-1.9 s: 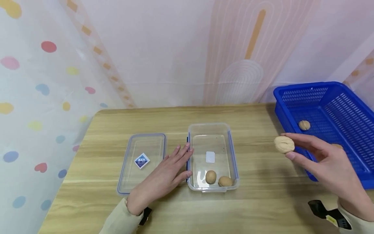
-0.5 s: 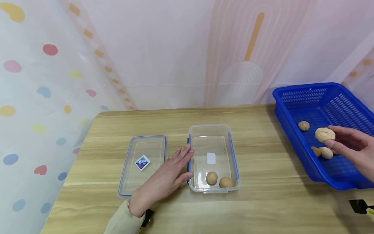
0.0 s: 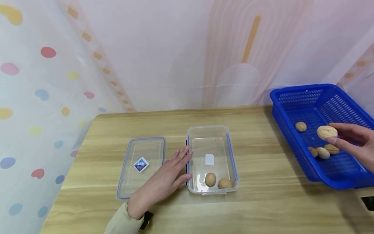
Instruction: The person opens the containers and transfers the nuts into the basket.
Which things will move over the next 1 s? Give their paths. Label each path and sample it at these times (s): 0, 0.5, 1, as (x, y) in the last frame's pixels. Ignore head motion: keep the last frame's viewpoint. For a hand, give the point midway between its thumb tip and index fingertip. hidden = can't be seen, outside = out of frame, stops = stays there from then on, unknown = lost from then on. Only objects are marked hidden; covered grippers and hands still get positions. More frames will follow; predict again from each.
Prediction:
pale walnut: (327, 133) (325, 117) hidden
right hand: (320, 129) (318, 115) unknown

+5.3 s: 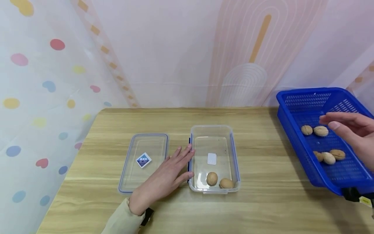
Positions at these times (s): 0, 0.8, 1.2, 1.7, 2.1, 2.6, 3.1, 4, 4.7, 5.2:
right hand: (317, 118) (295, 136) (275, 141) (253, 145) (231, 151) (214, 155) (208, 158) (200, 167) (202, 175) (203, 177)

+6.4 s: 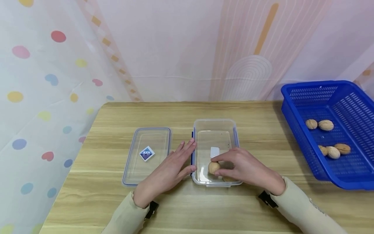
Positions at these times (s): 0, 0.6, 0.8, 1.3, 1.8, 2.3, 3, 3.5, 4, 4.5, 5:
tan walnut: (214, 168) (219, 166) (221, 166) (229, 163) (243, 159) (262, 155) (288, 152) (306, 150) (324, 146) (336, 143) (338, 140)
right hand: (204, 167) (209, 164) (211, 164) (220, 163) (235, 158) (253, 156) (279, 151) (298, 147) (316, 142) (326, 138) (330, 135)

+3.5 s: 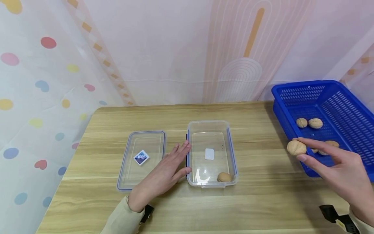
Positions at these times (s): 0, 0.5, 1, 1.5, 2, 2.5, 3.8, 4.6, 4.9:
tan walnut: (296, 148) (312, 144) (324, 141) (326, 137) (332, 136) (329, 136) (318, 140) (313, 140) (313, 140)
right hand: (288, 145) (305, 140) (315, 136) (319, 133) (325, 131) (320, 131) (311, 136) (311, 133) (314, 132)

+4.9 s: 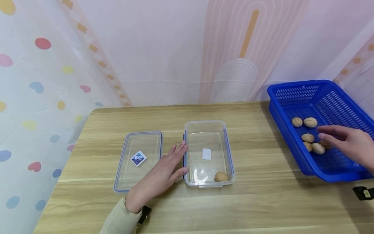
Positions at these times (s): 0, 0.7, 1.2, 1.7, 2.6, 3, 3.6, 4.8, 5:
right hand: (309, 131) (315, 128) (305, 129) (290, 134) (248, 146) (225, 156) (211, 163) (211, 177) (210, 177)

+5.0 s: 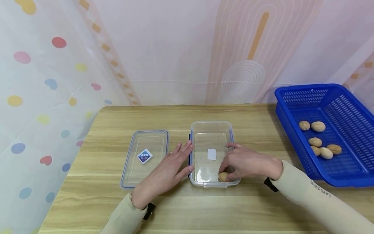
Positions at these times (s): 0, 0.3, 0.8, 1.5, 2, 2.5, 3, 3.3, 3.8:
brown walnut: (224, 176) (222, 173) (219, 168) (245, 157) (276, 152) (312, 146) (338, 144) (346, 145) (337, 149)
right hand: (215, 177) (213, 172) (212, 165) (238, 155) (269, 151) (306, 145) (333, 143) (342, 146) (331, 144)

